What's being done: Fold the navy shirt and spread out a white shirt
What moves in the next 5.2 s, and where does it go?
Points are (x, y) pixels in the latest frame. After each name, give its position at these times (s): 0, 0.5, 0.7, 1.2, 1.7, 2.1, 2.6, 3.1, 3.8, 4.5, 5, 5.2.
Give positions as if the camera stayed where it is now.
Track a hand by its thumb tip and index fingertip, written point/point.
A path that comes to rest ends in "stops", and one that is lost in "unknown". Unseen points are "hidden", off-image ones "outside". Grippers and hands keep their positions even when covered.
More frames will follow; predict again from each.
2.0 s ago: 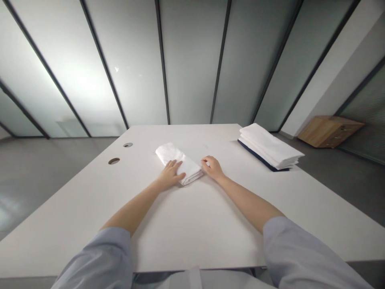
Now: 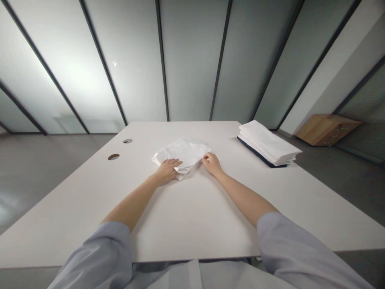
white shirt: (183, 156) (175, 160) (178, 163) (185, 165) (182, 167) (185, 162) (187, 160) (188, 168) (117, 163) (109, 171) stops
right hand: (204, 159)/(203, 160) (195, 167)/(194, 163) (194, 166)/(194, 164) (209, 159)/(210, 158) (184, 171)/(180, 174) (201, 157)/(201, 160) (211, 154)/(214, 153) (192, 174)/(186, 174) (212, 155)/(209, 157) (212, 153)/(209, 155) (219, 152)/(216, 153) (217, 152)/(214, 154)

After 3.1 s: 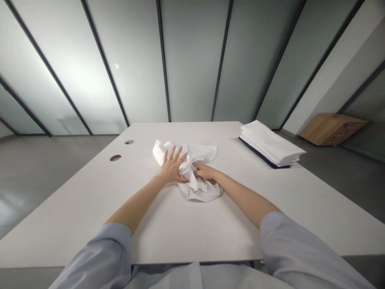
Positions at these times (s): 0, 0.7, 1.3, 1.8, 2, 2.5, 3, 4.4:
white shirt: (189, 169) (119, 164) (111, 171) (111, 172) (110, 172) (116, 153) (106, 162) (102, 167)
left hand: (187, 181)/(187, 156) (146, 159)/(134, 152) (178, 171)/(178, 165) (160, 164)/(158, 159) (155, 160)/(158, 159) (130, 138)/(128, 129) (130, 159)/(123, 150) (168, 165)/(169, 161)
right hand: (193, 175)/(187, 175) (214, 156)/(211, 158) (213, 154)/(210, 155) (220, 153)/(218, 154) (218, 153)/(215, 155) (215, 155)/(212, 157) (211, 157)/(209, 160) (267, 139)/(268, 136)

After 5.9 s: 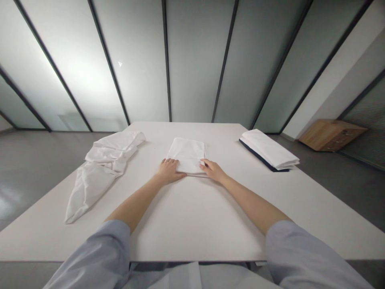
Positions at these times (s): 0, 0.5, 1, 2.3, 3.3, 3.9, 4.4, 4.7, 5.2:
white shirt: (187, 156) (178, 153) (180, 161) (191, 167) (193, 165) (191, 171) (139, 125) (115, 148) (111, 153)
left hand: (186, 175)/(179, 165) (155, 151)/(158, 152) (175, 164)/(165, 159) (174, 167)/(178, 163) (180, 174)/(178, 151) (181, 174)/(183, 166) (134, 134)/(121, 124) (121, 159)/(105, 151) (143, 147)/(133, 135)

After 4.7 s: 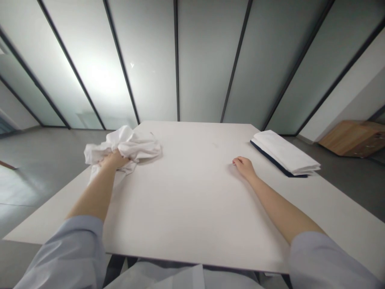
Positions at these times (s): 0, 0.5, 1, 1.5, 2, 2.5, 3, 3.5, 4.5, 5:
white shirt: (285, 151) (285, 151) (285, 151) (283, 150) (223, 153) (201, 154) (198, 157) (191, 160) (196, 163) (195, 166)
left hand: (131, 156)/(117, 148) (151, 145)/(142, 133) (185, 167)/(184, 161) (185, 167)/(184, 161) (185, 167)/(184, 162) (196, 173)/(195, 159) (186, 168)/(191, 163) (167, 157)/(161, 148) (176, 152)/(179, 154) (176, 158)/(174, 151)
right hand: (234, 160)/(232, 164) (233, 161)/(232, 165) (247, 157)/(245, 155) (289, 165)/(292, 166) (222, 160)/(221, 163) (200, 166)/(204, 156) (199, 166)/(196, 158) (199, 171)/(200, 164) (223, 154)/(222, 154) (212, 165)/(213, 165)

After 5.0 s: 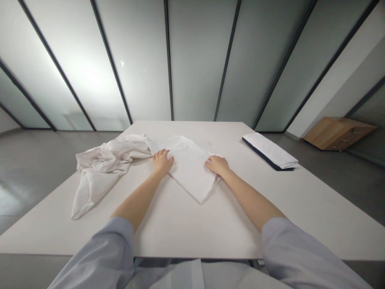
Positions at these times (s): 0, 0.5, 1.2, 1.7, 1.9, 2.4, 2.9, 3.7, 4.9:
white shirt: (190, 165) (194, 167) (192, 171) (196, 161) (197, 158) (203, 162) (196, 173) (136, 125) (116, 151)
left hand: (171, 157)/(169, 151) (181, 166)/(175, 157) (182, 168)/(187, 163) (164, 158)/(168, 152) (160, 154)/(161, 154) (187, 166)/(184, 158) (191, 180)/(194, 164) (139, 128)/(128, 120) (183, 166)/(183, 161)
right hand: (207, 163)/(207, 162) (219, 157)/(218, 158) (201, 157)/(194, 158) (213, 158)/(212, 156) (228, 153)/(232, 156) (210, 158)/(210, 157) (199, 173)/(195, 174) (225, 155)/(222, 157) (222, 156)/(220, 159)

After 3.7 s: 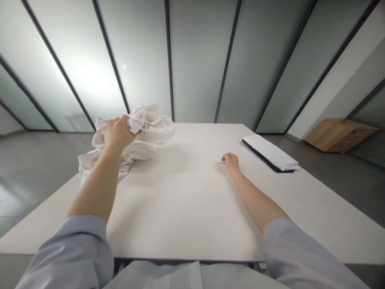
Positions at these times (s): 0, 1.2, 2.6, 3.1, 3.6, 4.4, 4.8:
white shirt: (137, 128) (117, 153) stops
white shirt: (271, 151) (271, 151) (271, 151) (271, 151) (271, 151) (269, 151) (246, 146)
left hand: (140, 130)/(129, 122) (183, 168)/(183, 163) (217, 277)/(226, 248) unknown
right hand: (224, 156)/(222, 159) (222, 158)/(220, 161) (221, 158)/(219, 162) (221, 159)/(219, 162) (228, 155)/(226, 157) (283, 161)/(287, 159) (233, 149)/(231, 147)

